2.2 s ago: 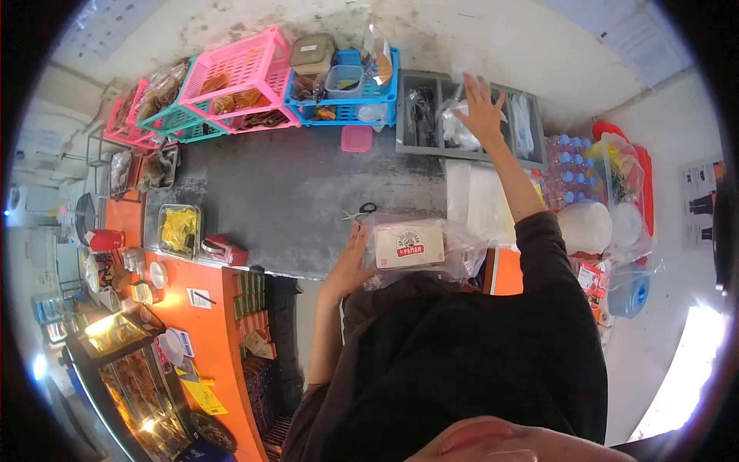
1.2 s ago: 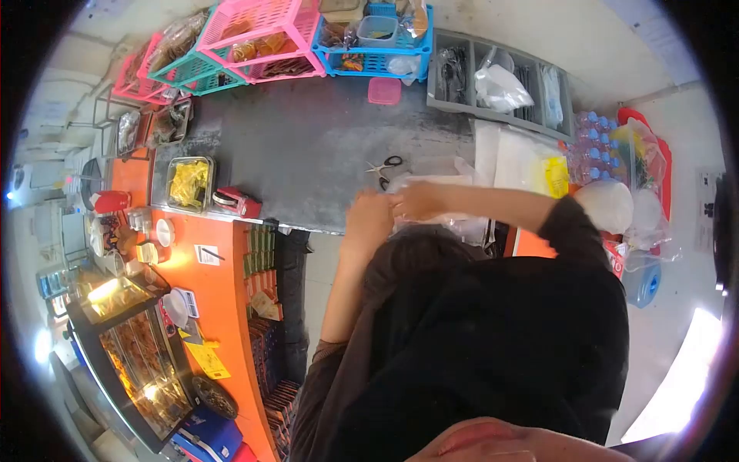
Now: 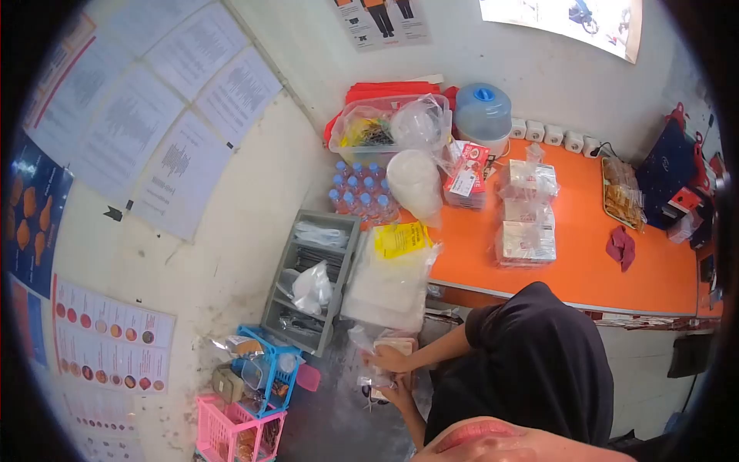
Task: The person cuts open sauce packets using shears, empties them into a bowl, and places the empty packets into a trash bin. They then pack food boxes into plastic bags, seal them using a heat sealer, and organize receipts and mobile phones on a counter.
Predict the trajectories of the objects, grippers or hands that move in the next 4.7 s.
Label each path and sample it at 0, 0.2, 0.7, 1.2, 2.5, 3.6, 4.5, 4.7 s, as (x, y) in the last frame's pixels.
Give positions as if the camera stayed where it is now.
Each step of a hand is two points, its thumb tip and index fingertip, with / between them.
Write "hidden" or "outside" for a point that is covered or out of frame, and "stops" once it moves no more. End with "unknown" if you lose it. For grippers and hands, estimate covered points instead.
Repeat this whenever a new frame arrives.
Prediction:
food box in clear plastic bag: (393, 360) (393, 361) (412, 368) (365, 361) (377, 365) stops
left hand: (395, 373)/(390, 370) (401, 374)/(400, 371) (403, 382)/(397, 376) (367, 356)/(366, 353) (372, 362)/(371, 364) (369, 368)/(366, 365) (374, 368)/(369, 365) (379, 368)/(368, 368)
right hand: (367, 363)/(368, 362) (372, 388)/(377, 382) (351, 407)/(350, 413) (401, 353)/(401, 356) (289, 342)/(288, 341) (382, 361)/(371, 347) (373, 360)/(364, 342) (378, 355)/(356, 351)

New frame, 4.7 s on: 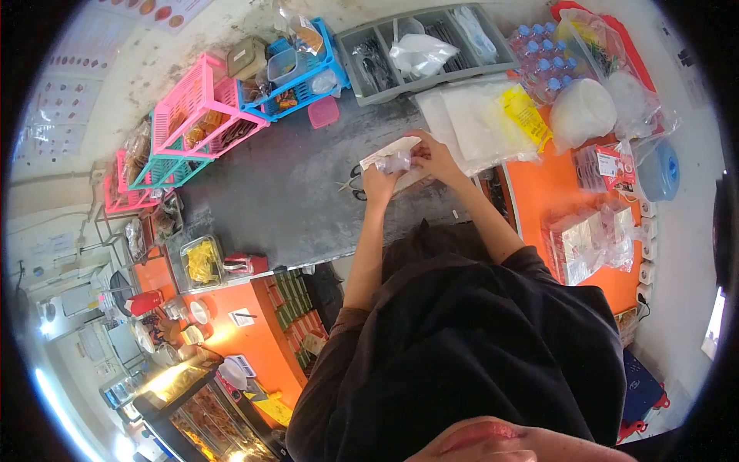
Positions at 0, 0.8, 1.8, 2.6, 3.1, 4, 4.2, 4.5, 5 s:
food box in clear plastic bag: (395, 164) (402, 166) (404, 166) (404, 166) (404, 166) (399, 168) (398, 174) (341, 191) (298, 223)
left hand: (402, 171)/(393, 160) (401, 168)/(398, 162) (235, 339)/(234, 335) (244, 304)/(243, 300) (250, 302)/(250, 296) (255, 298)/(255, 292) (267, 282)/(269, 277) (302, 222)/(324, 215) (249, 283)/(255, 276)
right hand: (416, 161)/(407, 135) (412, 131)/(407, 120) (414, 136)/(426, 115) (417, 136)/(419, 117) (432, 127)/(419, 116) (410, 173)/(389, 161) (384, 173)/(382, 162) (383, 132)/(374, 151) (272, 223)/(267, 211)

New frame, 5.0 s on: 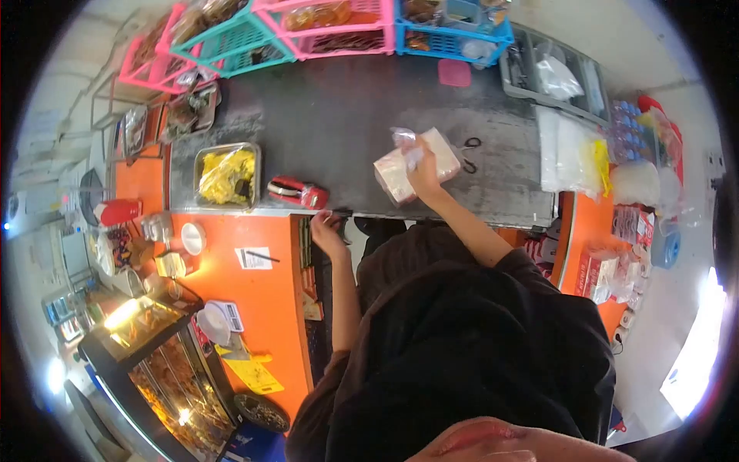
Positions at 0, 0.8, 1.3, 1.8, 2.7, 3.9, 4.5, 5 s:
food box in clear plastic bag: (416, 167) (397, 174) (397, 174) (397, 174) (397, 174) (396, 178) (379, 180) (414, 179)
white paper receipt: (254, 258) (255, 258) (215, 270) (257, 245) (287, 244) (426, 162) (417, 164) (444, 185)
left hand: (317, 218)/(326, 211) (255, 261)/(235, 258) (214, 273)/(209, 270) (255, 249)/(247, 236) (269, 258)/(253, 234) (412, 131)/(412, 123) (358, 144)/(350, 135) (388, 191)/(397, 179)
right hand: (404, 156)/(404, 140) (287, 193)/(290, 181) (300, 197)/(306, 186) (316, 208)/(316, 208) (297, 204)/(297, 193) (438, 186)/(435, 193) (444, 185)/(449, 181) (416, 195)/(414, 181)

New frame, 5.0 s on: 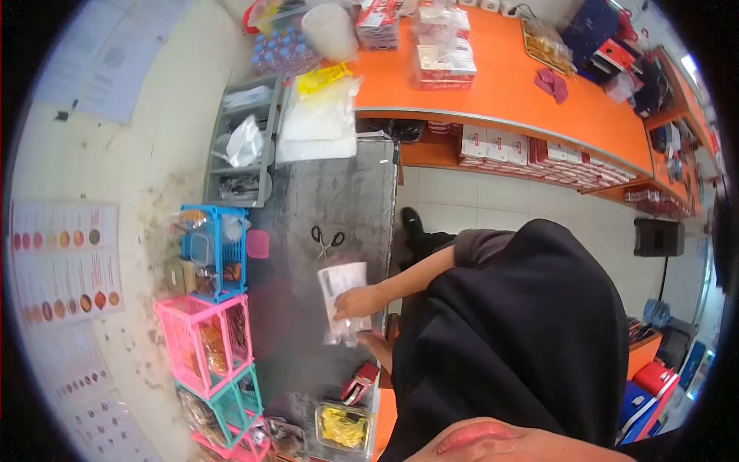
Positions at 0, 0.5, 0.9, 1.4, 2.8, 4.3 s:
food box in clear plastic bag: (345, 298) (424, 111) (441, 100) (439, 84) stops
white paper receipt: (345, 281) (463, 104) (466, 83) hidden hidden (469, 33)
yellow plastic wrapper: (323, 79) (323, 79) (323, 79) (323, 79) outside (400, 18)
left hand: (352, 326)/(346, 312) (392, 154)/(401, 146) (416, 85)/(434, 84) (412, 78)/(426, 84) (337, 114)/(324, 110) outside/(405, 4)
right hand: (347, 316)/(336, 317) (435, 98)/(430, 72) (442, 77)/(438, 62) (426, 44)/(419, 29) outside outside

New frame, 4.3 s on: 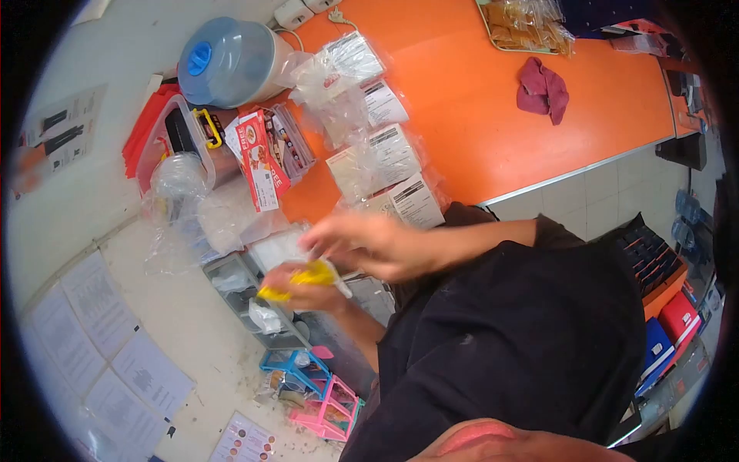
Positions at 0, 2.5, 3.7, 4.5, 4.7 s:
yellow plastic wrapper: (303, 278) (370, 234) (416, 400) (392, 400) (398, 398)
pink square lid: (321, 352) (321, 352) (321, 352) (328, 353) (317, 379)
left hand: (272, 283)/(291, 269) (362, 221)/(356, 216) (413, 401)/(416, 400) (388, 400)/(392, 398) (394, 398)/(398, 397)
right hand: (340, 247)/(319, 240) (260, 137)/(247, 149) (313, 367)/(307, 365) (341, 359)/(319, 359) (329, 387)/(309, 384)

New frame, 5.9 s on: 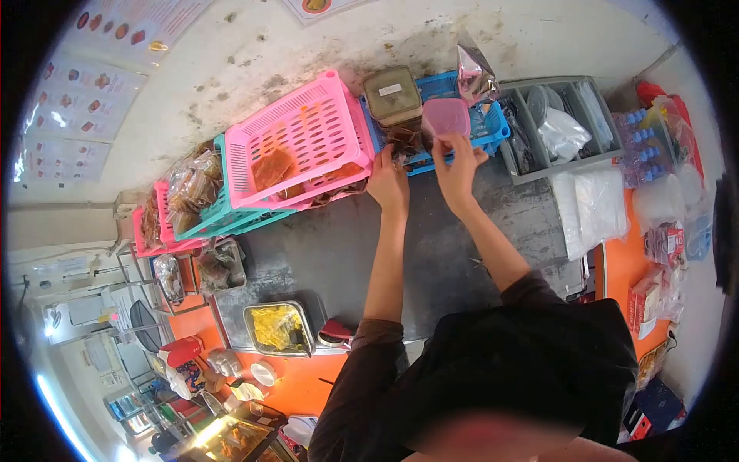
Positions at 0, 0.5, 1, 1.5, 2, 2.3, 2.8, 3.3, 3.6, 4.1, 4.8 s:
yellow plastic wrapper: (403, 242) (405, 243) (407, 243) (380, 262) (384, 275) (394, 270) (407, 298) hidden hidden hidden hidden
bunch of dark sauce packets: hidden (480, 173) (435, 221) (407, 235) (410, 250) (423, 252) (438, 273) (402, 274) (387, 278) (386, 278) (418, 331)
brown sauce packet: hidden hidden hidden hidden (430, 144) (439, 170) (430, 260) (387, 261) (373, 266) (372, 265) (402, 319)
orange sauce packet: hidden hidden hidden hidden hidden hidden hidden hidden hidden (396, 144) (490, 232)
left hand: (402, 158)/(387, 143) (400, 153)/(398, 149) (420, 226)/(422, 218) (394, 244)/(394, 237) (398, 258)/(398, 251) (409, 257)/(409, 250) (432, 281)/(435, 276) (397, 293)/(393, 281) (382, 298)/(378, 285) (381, 292)/(377, 284) (409, 349)/(403, 336)
right hand: (436, 145)/(440, 143) (495, 174)/(496, 173) (450, 200)/(450, 196) (406, 141)/(404, 127) (444, 143)/(446, 138) (454, 174)/(453, 169) (436, 256)/(436, 250) (406, 143)/(407, 142) (409, 145)/(410, 142) (402, 141)/(400, 139) (513, 236)/(492, 230)

